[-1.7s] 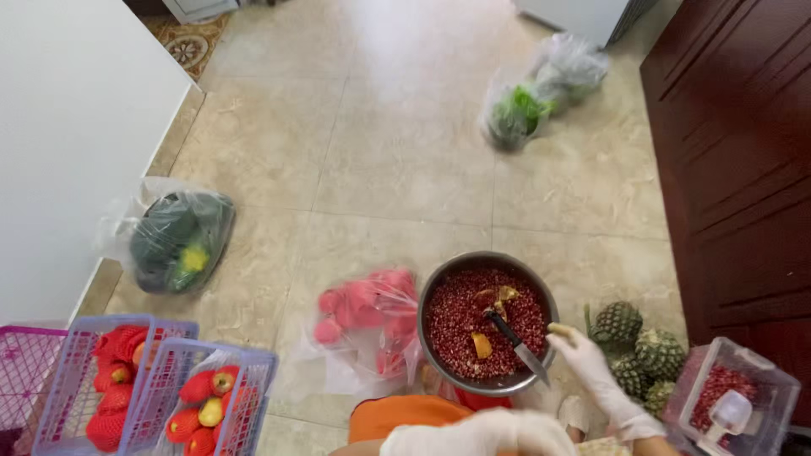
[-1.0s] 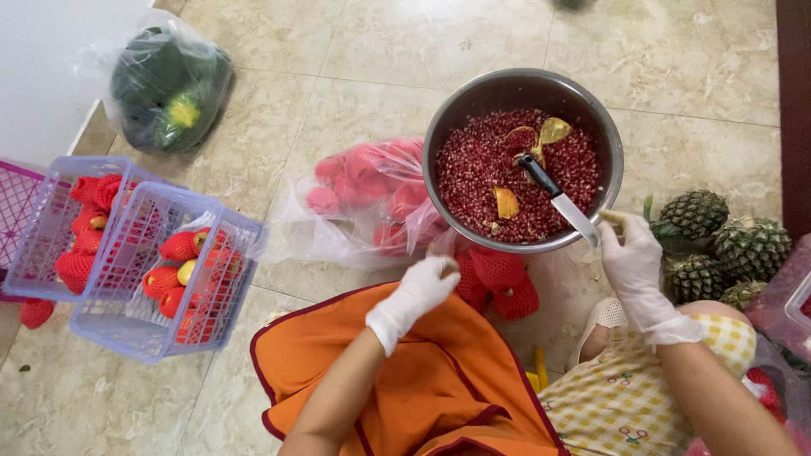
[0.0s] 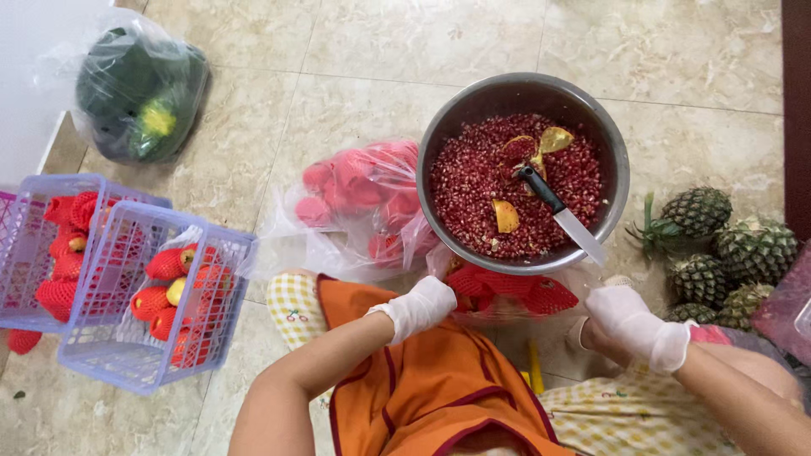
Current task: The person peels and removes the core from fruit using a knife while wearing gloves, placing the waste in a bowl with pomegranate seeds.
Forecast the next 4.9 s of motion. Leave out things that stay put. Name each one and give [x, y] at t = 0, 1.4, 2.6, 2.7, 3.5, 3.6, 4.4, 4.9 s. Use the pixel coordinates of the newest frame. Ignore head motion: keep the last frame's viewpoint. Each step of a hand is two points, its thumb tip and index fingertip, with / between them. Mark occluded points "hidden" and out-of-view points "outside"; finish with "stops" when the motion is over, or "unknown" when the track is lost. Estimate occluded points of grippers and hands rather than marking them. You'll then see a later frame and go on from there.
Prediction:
black-handled knife: [560, 212] [612, 184] [563, 212] [565, 212] [595, 206] [592, 206] [635, 221] [638, 220]
small pomegranate wedge: [506, 217] [529, 183] [529, 186] [530, 186] [529, 185] [532, 186] stops
clear plastic bag of red foam nets and peels: [512, 291] [530, 289] stops
left hand: [441, 317]/[443, 317] [510, 159]/[525, 173] [525, 177]/[520, 168] [525, 179]/[522, 166] [518, 178]/[507, 176] [521, 175]/[509, 175] [529, 195]/[519, 191] [524, 191]/[514, 184]
right hand: [600, 333]/[610, 331] [584, 214]/[578, 215] [569, 227]/[559, 233] [569, 229]/[557, 233] [596, 224]/[581, 227] [591, 226]/[576, 230] [575, 208]/[583, 197] [568, 217]/[573, 207]

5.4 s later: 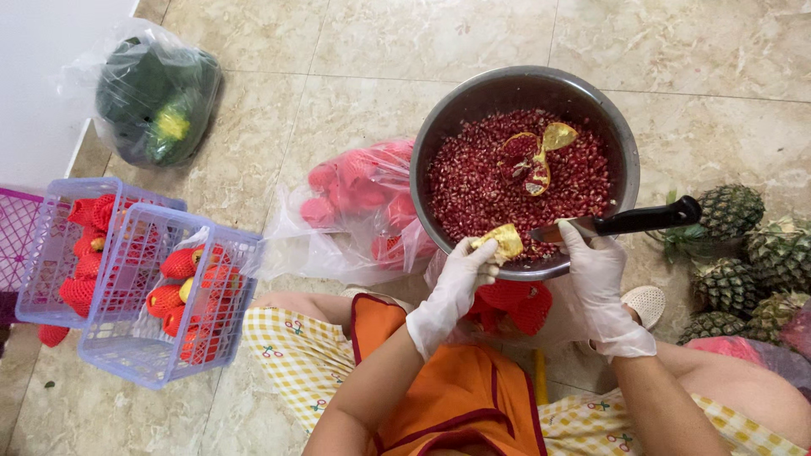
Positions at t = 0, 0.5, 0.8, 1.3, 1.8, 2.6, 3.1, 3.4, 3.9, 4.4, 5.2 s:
black-handled knife: [611, 225] [618, 225] [621, 225] [634, 229] [636, 228] [630, 232] [615, 233] [611, 234] [653, 241] [652, 223] [538, 221]
large lobed pomegranate section: [528, 160] [528, 160] [528, 160] [528, 160] [528, 160] [528, 160] [528, 160] [528, 160] [528, 160] [507, 152] [507, 193]
yellow pomegranate rind segment: [558, 136] [558, 136] [558, 136] [558, 136] [558, 136] [558, 136] [558, 136] [558, 136] [558, 136] [542, 141] [516, 213]
left hand: [490, 244]/[488, 247] [485, 292]/[477, 277] [494, 231]/[497, 233] [494, 255]/[497, 253] [508, 259]/[515, 252] [508, 221]/[510, 220] [512, 229]/[520, 217] [511, 237]/[521, 225] [501, 317]/[507, 309] [538, 181]/[524, 169] [509, 192]/[522, 192]
right hand: [562, 228]/[563, 220] [571, 225]/[567, 222] [570, 227]/[571, 220] [580, 228]/[578, 223] [580, 227]/[579, 222] [575, 231]/[572, 227] [566, 231]/[565, 227] [567, 231]/[569, 224] [600, 229]/[595, 223] [601, 229]/[590, 231] [538, 247]/[531, 248]

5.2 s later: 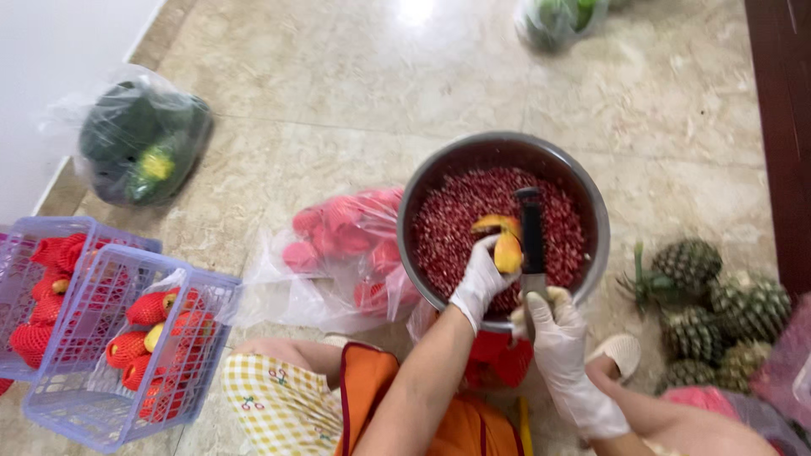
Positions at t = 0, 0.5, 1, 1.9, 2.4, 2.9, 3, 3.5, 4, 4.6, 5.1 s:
black-handled knife: [532, 263] [524, 270] [523, 271] [558, 262] [545, 270] [559, 264] [566, 258] [567, 258] [509, 286] [536, 277] [611, 278]
large lobed pomegranate section: [499, 233] [500, 230] [502, 226] [513, 229] [520, 249] [523, 256] [525, 253] [532, 262] [541, 266] stops
yellow pomegranate rind segment: [508, 252] [504, 248] [507, 244] [514, 245] [503, 257] [510, 248] [504, 249] [496, 268] [482, 250] [517, 253] [509, 248]
left hand: [500, 231]/[513, 231] [495, 228]/[507, 228] [500, 229]/[515, 229] [498, 237]/[508, 236] [505, 235]/[512, 237] [509, 245]/[510, 236] [506, 257]/[507, 246] [500, 273]/[495, 268] [463, 237]/[485, 234] [513, 243]/[507, 235] [501, 242]/[498, 233]
right hand: [532, 288]/[526, 289] [526, 292]/[515, 295] [527, 291]/[516, 294] [543, 291]/[531, 288] [551, 283]/[534, 288] [566, 284]/[553, 286] [568, 283]/[557, 282] [561, 285]/[555, 283] [517, 313]/[511, 311] [542, 297]/[533, 301] [547, 280]/[552, 275]

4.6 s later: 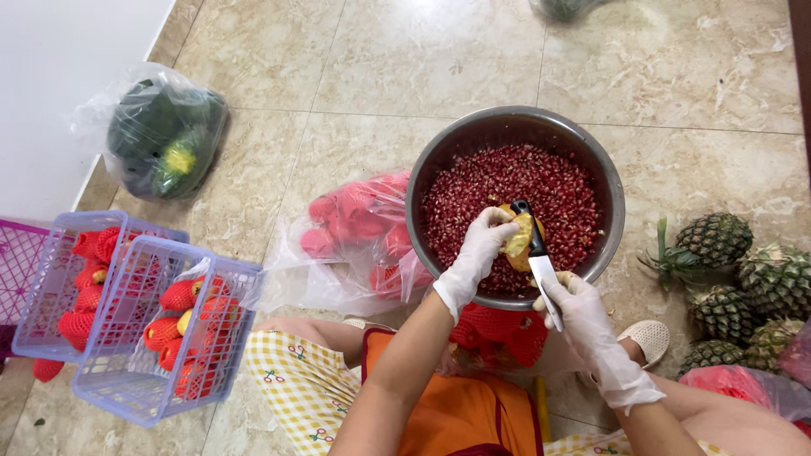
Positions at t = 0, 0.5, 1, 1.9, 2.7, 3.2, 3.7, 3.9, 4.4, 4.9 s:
black-handled knife: [539, 258] [613, 255] [597, 261] [628, 256] [553, 241] [553, 244] [522, 259] [519, 262] [538, 253] [574, 240]
large lobed pomegranate section: [518, 253] [518, 253] [518, 253] [518, 253] [519, 221] [520, 227] [526, 223] [527, 217] stops
left hand: [516, 226]/[510, 219] [504, 226]/[501, 217] [505, 241]/[499, 231] [505, 309]/[504, 296] [521, 214]/[524, 221] [511, 217]/[526, 217] [506, 216]/[525, 218] [506, 218]/[521, 217] stops
right hand: [545, 278]/[537, 282] [548, 260]/[553, 255] [538, 257]/[542, 251] [572, 257]/[576, 251] [542, 272]/[538, 272] [548, 270]/[536, 274] [528, 282]/[521, 288] [524, 290]/[515, 298] [534, 287]/[522, 293] [556, 275]/[540, 275]

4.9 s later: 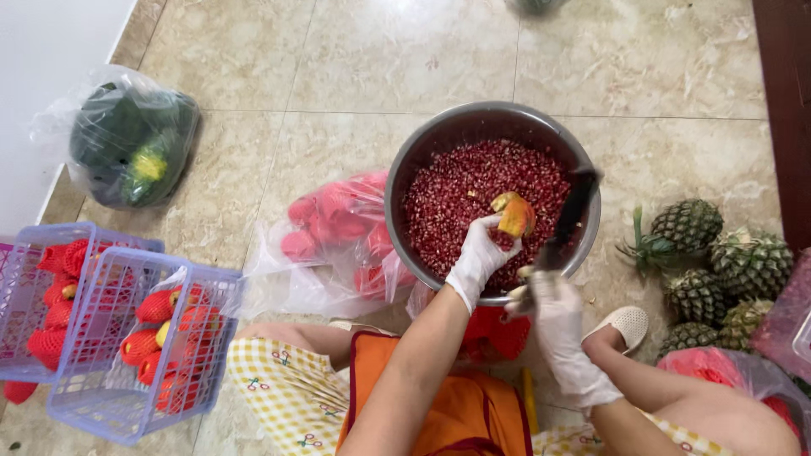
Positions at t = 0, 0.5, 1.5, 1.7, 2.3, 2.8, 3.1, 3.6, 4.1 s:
black-handled knife: [558, 243] [536, 254] [525, 257] [533, 253] [519, 263] [560, 233] [562, 235] [531, 255] [523, 259]
large lobed pomegranate section: [513, 215] [512, 221] [509, 225] [510, 223] [508, 231] [508, 223] [504, 218] [498, 227] [500, 226]
right hand: [541, 278]/[526, 278] [547, 276]/[530, 278] [533, 281]/[519, 286] [540, 278]/[524, 281] [526, 284]/[511, 290] [544, 280]/[532, 280] [543, 282]/[530, 280] [531, 284]/[517, 283] [532, 282]/[517, 286]

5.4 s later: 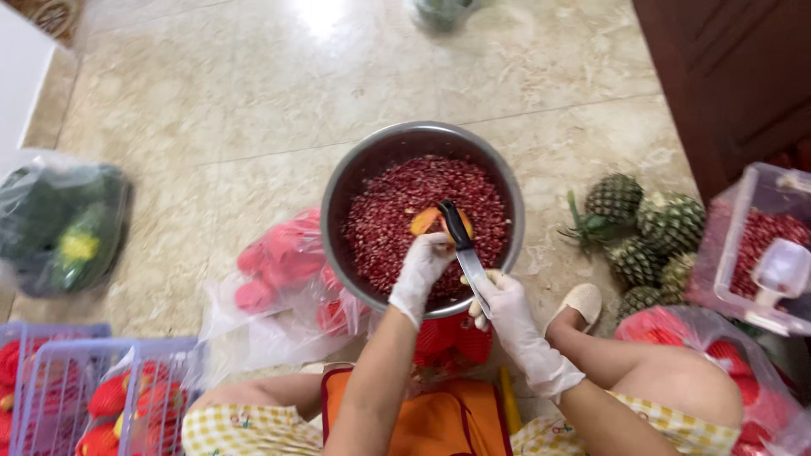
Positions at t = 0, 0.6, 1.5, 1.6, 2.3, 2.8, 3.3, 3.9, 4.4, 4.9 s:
black-handled knife: [466, 253] [470, 245] [513, 230] [521, 226] [577, 205] [552, 296] [499, 291] [501, 290] [486, 297] [503, 322]
large lobed pomegranate section: [438, 223] [428, 211] [455, 228] [456, 228] [443, 339] [469, 356] stops
small pomegranate pith scrap: hidden hidden hidden hidden [412, 223] [412, 223] [410, 219] [452, 261] [445, 272] [441, 273]
left hand: [448, 233]/[452, 224] [437, 214]/[430, 199] [444, 218]/[435, 215] [439, 218]/[434, 213] [431, 344]/[438, 346] [432, 263]/[430, 258] [411, 222]/[411, 219] [460, 270]/[457, 260] [457, 279]/[453, 268] [458, 277]/[451, 266]
right hand: [478, 271]/[465, 280] [478, 268]/[470, 275] [524, 250]/[509, 257] [526, 249]/[512, 253] [522, 251]/[524, 235] [512, 255]/[508, 250] [519, 265]/[505, 242] [464, 271]/[467, 262] [455, 269]/[456, 270] [457, 276]/[458, 267]

